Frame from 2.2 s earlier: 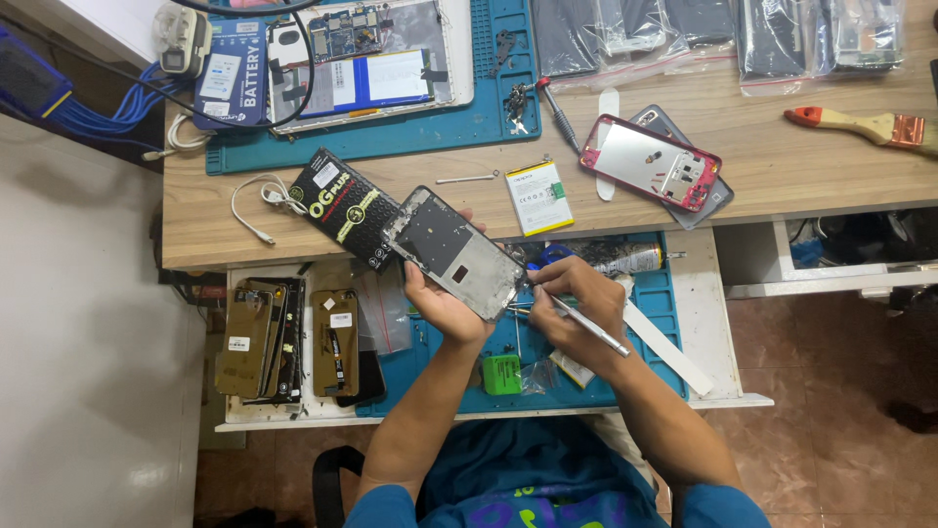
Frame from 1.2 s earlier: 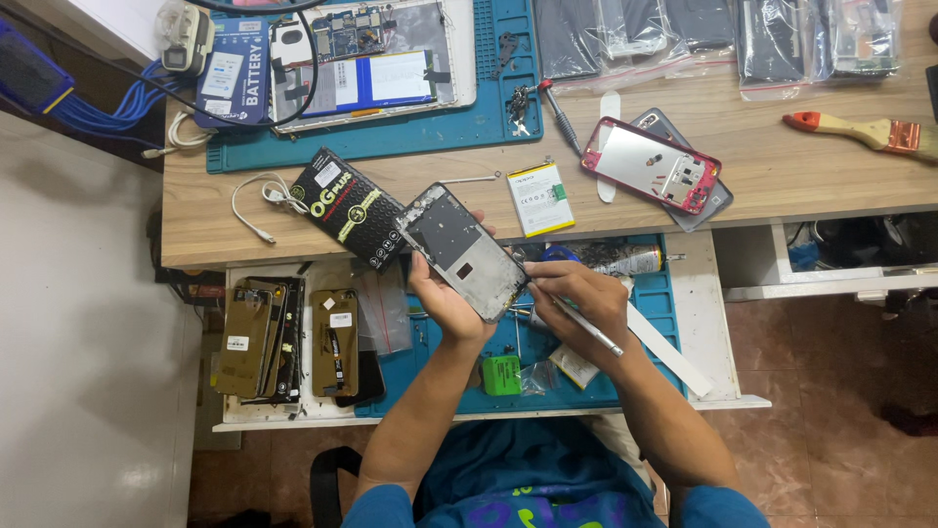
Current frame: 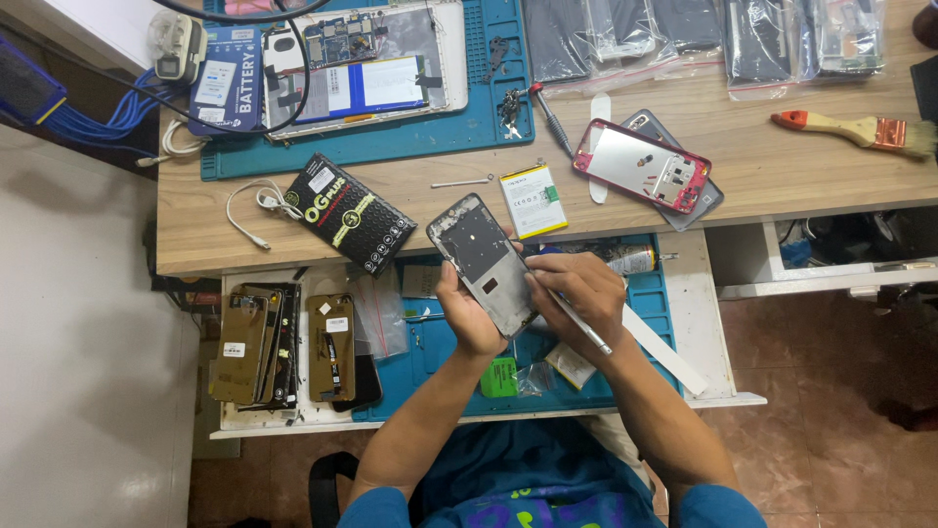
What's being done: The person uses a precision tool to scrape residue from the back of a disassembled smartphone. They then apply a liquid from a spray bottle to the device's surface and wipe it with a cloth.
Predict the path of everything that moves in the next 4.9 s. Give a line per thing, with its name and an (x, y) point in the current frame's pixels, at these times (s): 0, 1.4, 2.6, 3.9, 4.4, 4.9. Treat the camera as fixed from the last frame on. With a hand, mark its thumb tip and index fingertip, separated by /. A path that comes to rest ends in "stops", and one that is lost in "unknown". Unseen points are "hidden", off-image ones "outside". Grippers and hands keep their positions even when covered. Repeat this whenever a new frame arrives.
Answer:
disassembled smartphone frame: (485, 265) (540, 293) (551, 304) (544, 305) (540, 301) (523, 294)
silver precision knife: (573, 315) (607, 286) (628, 288) (622, 298) (620, 307) (610, 311)
left hand: (446, 262)/(488, 225) (497, 260)/(544, 241) (527, 290)/(540, 222) (516, 295)/(529, 222) (513, 300)/(519, 223) (488, 294)/(495, 221)
right hand: (526, 273)/(529, 277) (562, 241)/(570, 247) (578, 246)/(585, 258) (571, 249)/(580, 261) (572, 262)/(581, 274) (557, 271)/(565, 283)

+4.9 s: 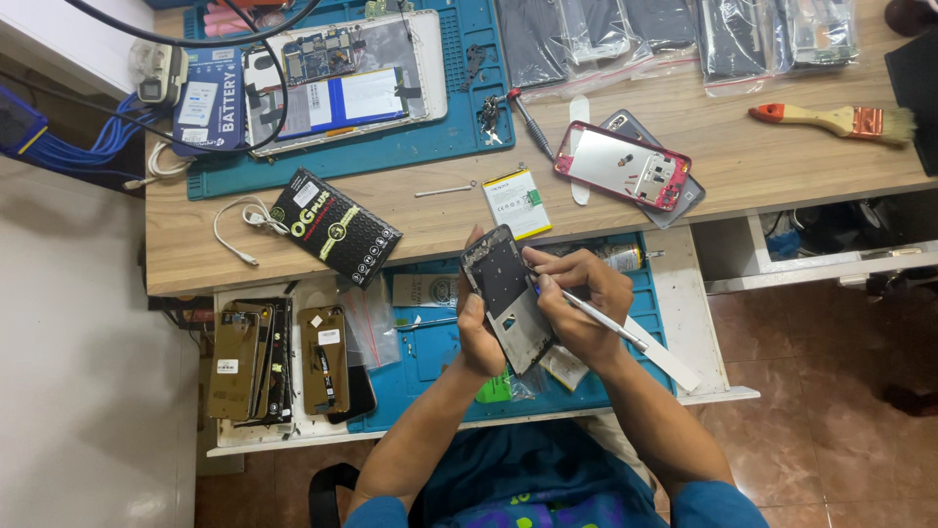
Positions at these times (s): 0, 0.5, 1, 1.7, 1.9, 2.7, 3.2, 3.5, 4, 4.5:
disassembled smartphone frame: (507, 299) (480, 288) (456, 279) (500, 297) (514, 302) (521, 307) stops
silver precision knife: (594, 312) (583, 323) (571, 332) (576, 313) (591, 309) (596, 289) (596, 289) (600, 289) (612, 296) (606, 305)
left hand: (472, 300)/(477, 228) (445, 292)/(439, 228) (409, 274)/(430, 230) (464, 286)/(464, 226) (471, 294)/(481, 230) (482, 279)/(498, 229) (482, 278)/(496, 240) (483, 282)/(502, 228) (503, 301)/(516, 233) (494, 301)/(502, 230)
right hand: (540, 274)/(547, 286) (526, 287)/(534, 298) (516, 292)/(525, 303) (522, 269)/(528, 275) (535, 263)/(545, 267) (541, 249)/(556, 250) (541, 249)/(554, 249) (544, 251)/(554, 251) (558, 253)/(567, 262) (551, 263)/(558, 272)

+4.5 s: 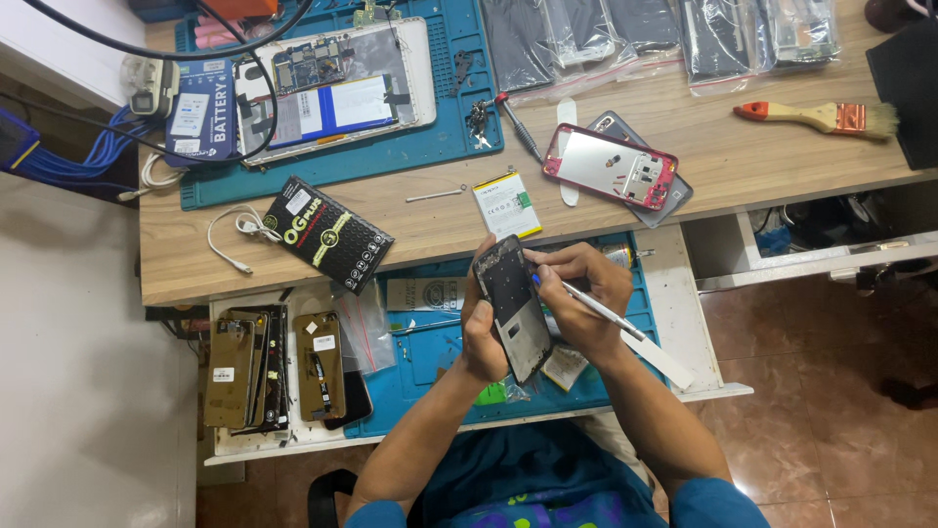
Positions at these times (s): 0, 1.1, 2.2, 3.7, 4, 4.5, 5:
disassembled smartphone frame: (513, 308) (474, 294) (502, 309) stops
silver precision knife: (595, 305) (570, 324) (596, 275) (604, 277) (602, 275) (599, 278) (602, 287)
left hand: (484, 304)/(491, 233) (438, 295)/(443, 223) (466, 277)/(496, 226) stops
right hand: (540, 264)/(547, 273) (515, 289)/(523, 300) (542, 250)/(552, 247) (545, 252)/(553, 257) (547, 248)/(555, 253) (545, 250)/(553, 253) (538, 263)/(549, 269)

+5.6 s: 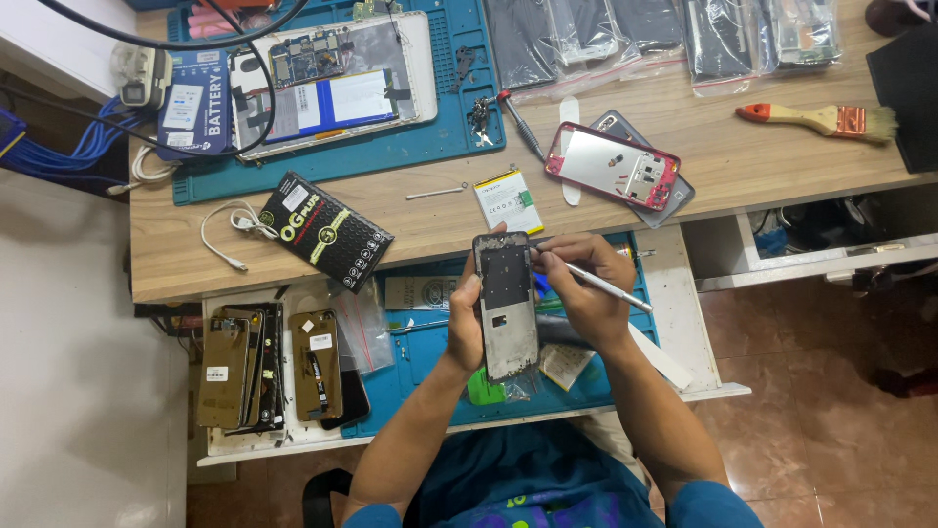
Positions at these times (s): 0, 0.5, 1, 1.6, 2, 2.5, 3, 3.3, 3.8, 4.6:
silver precision knife: (599, 283) (603, 283) (601, 284) (602, 284) (601, 285) (591, 288) (593, 292) (587, 294) (575, 305) (592, 289)
right hand: (543, 252)/(551, 257) (545, 256)/(554, 262) (545, 253)/(556, 260) (544, 255)/(554, 262) (543, 254)/(554, 261) (536, 255)/(547, 257) (539, 257)/(548, 259) (536, 255)/(545, 258) (526, 259)/(534, 264) (538, 251)/(548, 253)

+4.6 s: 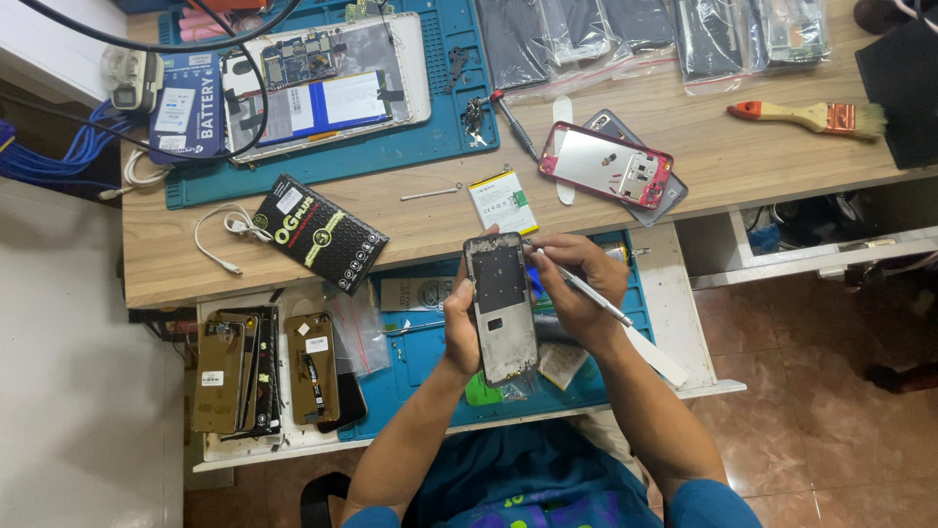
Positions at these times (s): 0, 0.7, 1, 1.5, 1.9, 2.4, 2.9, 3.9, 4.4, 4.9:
disassembled smartphone frame: (501, 307) (513, 312) (504, 309) (506, 310) (505, 309) (501, 307) (499, 305) (496, 301) (485, 297) (494, 299)
silver precision knife: (586, 289) (606, 276) (602, 275) (603, 278) (601, 280) (595, 279) (598, 284) (595, 292) (553, 323) (568, 320)
left hand: (463, 284)/(491, 228) (481, 286)/(506, 231) (469, 281)/(499, 226) (472, 279)/(499, 228) (471, 280)/(497, 228) (466, 279)/(492, 227) (464, 278)/(487, 225) (458, 273)/(480, 220) (437, 262)/(457, 224) (447, 264)/(479, 235)
right hand: (532, 252)/(542, 253) (549, 246)/(557, 253) (539, 251)/(549, 253) (543, 254)/(554, 262) (543, 256)/(553, 265) (538, 253)/(546, 260) (538, 262)/(547, 270) (528, 271)/(536, 280) (512, 280)/(513, 284) (521, 276)/(525, 279)

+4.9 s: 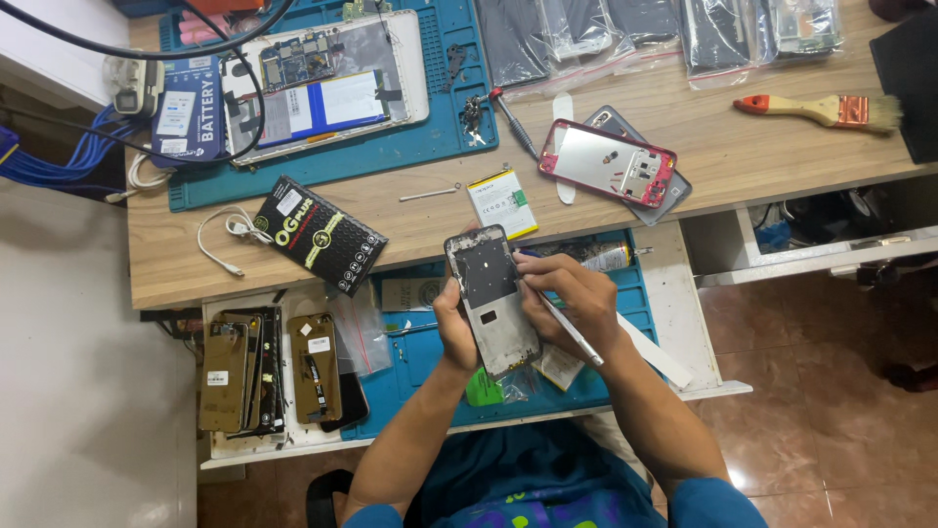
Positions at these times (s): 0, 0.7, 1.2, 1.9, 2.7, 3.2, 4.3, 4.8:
disassembled smartphone frame: (492, 301) (500, 305) (502, 306) (503, 307) (505, 309) (508, 314) stops
silver precision knife: (566, 323) (559, 320) (558, 323) (562, 319) (567, 316) (595, 297) (607, 291) (607, 289)
left hand: (445, 265)/(478, 236) (446, 265)/(474, 231) (450, 272)/(473, 233) (457, 282)/(473, 236) (463, 290)/(486, 232) (470, 287)/(497, 231) (479, 295)/(509, 238) (478, 291)/(507, 235)
right hand: (518, 278)/(522, 282) (520, 266)/(521, 272) (523, 268)/(519, 273) (519, 270)/(519, 274) (527, 264)/(523, 270) (535, 256)/(539, 262) (545, 257)/(551, 261) (546, 255)/(553, 259)

